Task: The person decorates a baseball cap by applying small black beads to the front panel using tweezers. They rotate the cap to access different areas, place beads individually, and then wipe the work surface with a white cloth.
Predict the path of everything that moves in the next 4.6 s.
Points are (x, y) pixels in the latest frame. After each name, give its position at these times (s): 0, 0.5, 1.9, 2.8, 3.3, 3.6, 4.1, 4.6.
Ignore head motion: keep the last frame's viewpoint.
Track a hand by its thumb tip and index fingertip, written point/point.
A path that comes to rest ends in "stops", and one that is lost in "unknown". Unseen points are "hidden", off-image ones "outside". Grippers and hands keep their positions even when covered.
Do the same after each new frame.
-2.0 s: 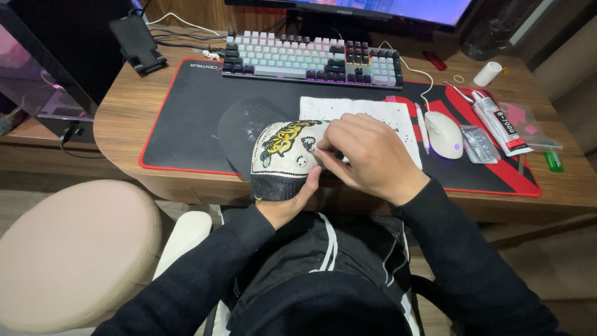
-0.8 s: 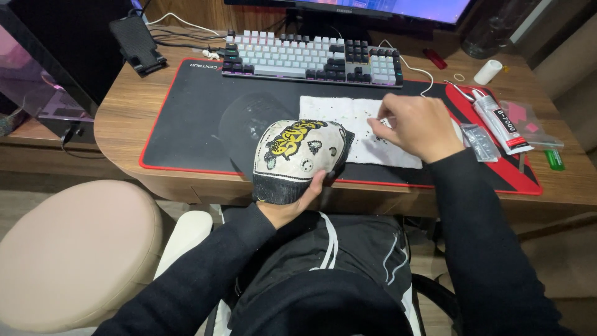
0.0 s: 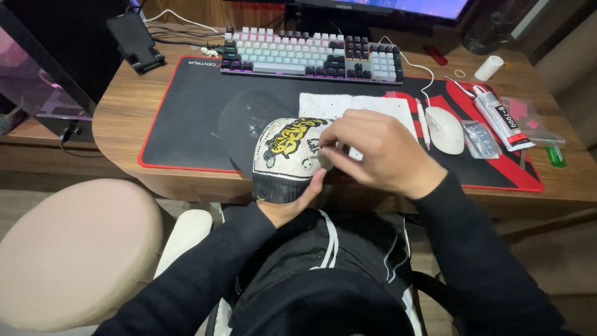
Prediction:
black and white baseball cap with yellow lettering: (278, 147) (276, 145) (279, 147) (279, 149) (276, 142) (281, 142) (273, 133) (275, 135)
thin metal tweezers: (326, 149) (325, 151) (327, 155) (329, 161) (327, 153) (319, 147) (308, 147) (306, 150)
left hand: (334, 176)/(316, 151) (331, 174)/(315, 145) (335, 174)/(319, 157) (318, 180)/(313, 158) (330, 178)/(324, 152) (301, 152)/(311, 150) (278, 137)/(266, 120) (303, 148)/(278, 129)
right hand: (320, 148)/(319, 145) (315, 144)/(327, 148) (316, 150)/(337, 158) (314, 158)/(340, 166) (319, 150)/(331, 154) (315, 147)/(322, 144) (307, 150)/(308, 148) (310, 151)/(312, 157)

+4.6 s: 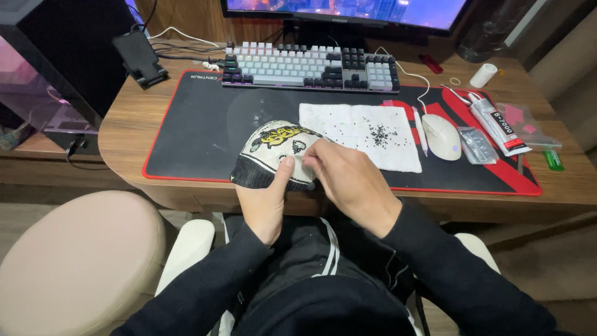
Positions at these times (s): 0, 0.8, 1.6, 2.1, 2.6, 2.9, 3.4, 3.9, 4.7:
thin metal tweezers: (304, 159) (394, 114) (374, 144) (308, 156) (304, 158) (300, 158) stops
left hand: (301, 157)/(277, 139) (281, 153)/(272, 134) (283, 154)/(273, 136) (295, 152)/(277, 136) (301, 155)/(284, 138) (300, 153)/(280, 136) (298, 152)/(280, 137) (297, 157)/(281, 138) (294, 158)/(281, 142)
right hand: (308, 160)/(310, 166) (417, 79)/(418, 79) (383, 91)/(381, 88) (306, 154)/(307, 152) (310, 160)/(310, 160) (308, 159)/(313, 169) (305, 155)/(312, 165) (305, 152)/(313, 167) (299, 157)/(308, 165)

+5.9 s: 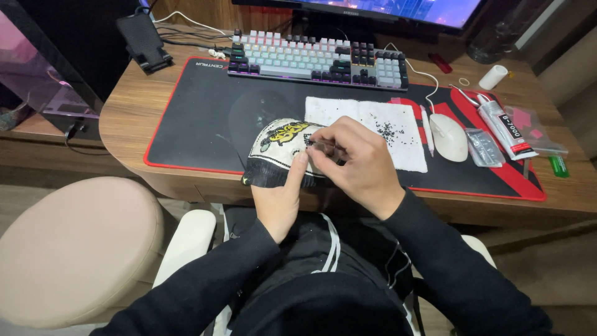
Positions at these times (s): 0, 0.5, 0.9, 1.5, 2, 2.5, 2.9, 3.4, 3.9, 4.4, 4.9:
black and white baseball cap with yellow lettering: (278, 145) (280, 144) (285, 143) (292, 143) (292, 143) (291, 143) (291, 143) (290, 143) (292, 131) (304, 88) (331, 114)
thin metal tweezers: (319, 147) (312, 160) (339, 138) (396, 119) (398, 113) (395, 116) (395, 120) (394, 114) (398, 113) (398, 118) hidden
left hand: (309, 154)/(296, 137) (307, 156)/(298, 137) (311, 158)/(296, 138) (304, 157)/(288, 137) (305, 156)/(288, 136) (302, 155)/(287, 135) (298, 151)/(284, 133) (298, 152)/(286, 135) (276, 126)/(278, 113) (249, 20)/(278, 33) (297, 67)/(319, 59)
right hand: (313, 145)/(315, 141) (316, 150)/(319, 152) (333, 134)/(329, 133) (395, 123)/(394, 119) (396, 122)/(394, 117) (389, 118)/(385, 116) (386, 119)/(384, 126) (391, 121)/(381, 118) (394, 118)/(387, 121) (375, 128)/(388, 130) (381, 98)/(384, 117)

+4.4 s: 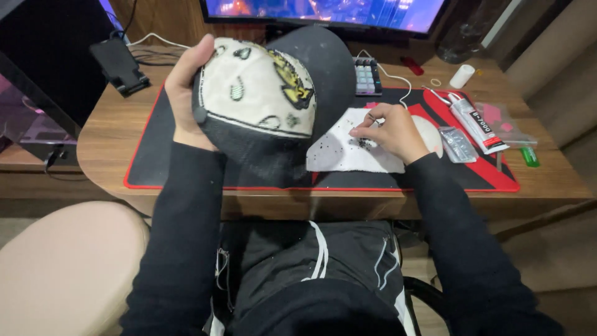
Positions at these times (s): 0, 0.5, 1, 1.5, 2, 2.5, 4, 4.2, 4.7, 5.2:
black and white baseball cap with yellow lettering: (271, 101) (302, 123) (313, 96) (315, 131) (314, 121) (317, 93) (313, 110) (312, 111) (313, 115) (314, 116)
left hand: (210, 40)/(239, 51) (264, 80)/(285, 72) (250, 49)/(264, 66) (291, 68)/(294, 77) (269, 48)/(273, 52) (246, 49)/(267, 60) (253, 61)/(267, 72) (254, 60)/(268, 72) (257, 58)/(269, 72) (242, 42)/(263, 62)
right hand: (351, 132)/(363, 133) (349, 104)/(354, 122) (354, 111)/(359, 113) (381, 74)/(332, 95) (350, 84)/(334, 103) (370, 77)/(334, 77) (374, 87)/(333, 83) (372, 88)/(332, 84) (376, 87)/(330, 85) (377, 87)/(329, 84)

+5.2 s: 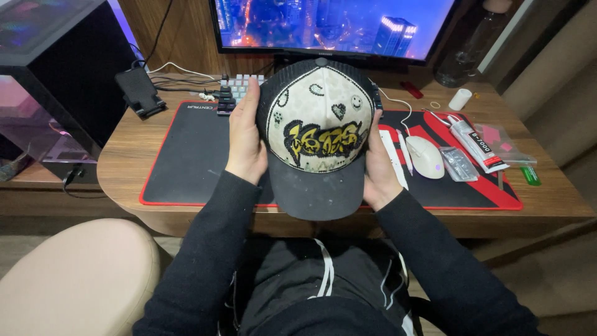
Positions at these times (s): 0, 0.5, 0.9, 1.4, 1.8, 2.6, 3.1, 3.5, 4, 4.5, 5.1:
black and white baseball cap with yellow lettering: (319, 136) (322, 136) (321, 138) (320, 139) (320, 139) (327, 140) (331, 174) (292, 106) (323, 150) (258, 145) (280, 156)
thin metal tweezers: hidden hidden hidden hidden hidden hidden hidden (385, 128) (376, 130) (369, 131) hidden
left hand: (254, 72)/(272, 89) (260, 76)/(276, 89) (259, 79)/(277, 88) (259, 79)/(277, 88) (263, 79)/(282, 86) (270, 91)/(276, 118) (311, 138)/(313, 147) (271, 94)/(272, 91) (318, 189)/(315, 157) (251, 162)/(244, 139) (294, 200)/(284, 168)
right hand: (376, 110)/(332, 107) (382, 110)/(338, 108) (382, 110)/(339, 109) (379, 115)/(336, 112) (377, 114)/(334, 112) (380, 98)/(334, 107) (344, 115)/(345, 143) (396, 93)/(352, 112) (358, 121)/(355, 126) (369, 134)/(359, 127) (331, 133)/(321, 128)

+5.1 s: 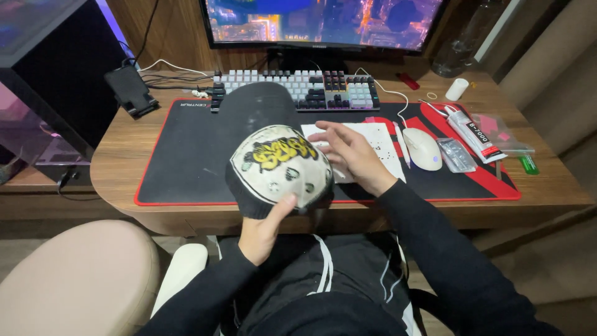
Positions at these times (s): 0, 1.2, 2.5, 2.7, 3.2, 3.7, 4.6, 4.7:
black and white baseball cap with yellow lettering: (275, 152) (313, 181) (313, 185) (313, 185) (312, 173) (287, 137) (292, 163) (294, 163)
left hand: (291, 196)/(279, 165) (266, 164)/(279, 167) (266, 170)/(269, 164) (266, 171)/(270, 165) (263, 167)/(263, 150) (236, 161)/(222, 137) (242, 161)/(243, 149) (240, 161)/(242, 149)
right hand: (326, 128)/(316, 123) (352, 157)/(336, 142) (344, 170)/(330, 155) (346, 169)/(332, 158) (343, 155)/(333, 146) (325, 155)/(318, 147) (326, 177)/(318, 177) (328, 176)/(320, 176)

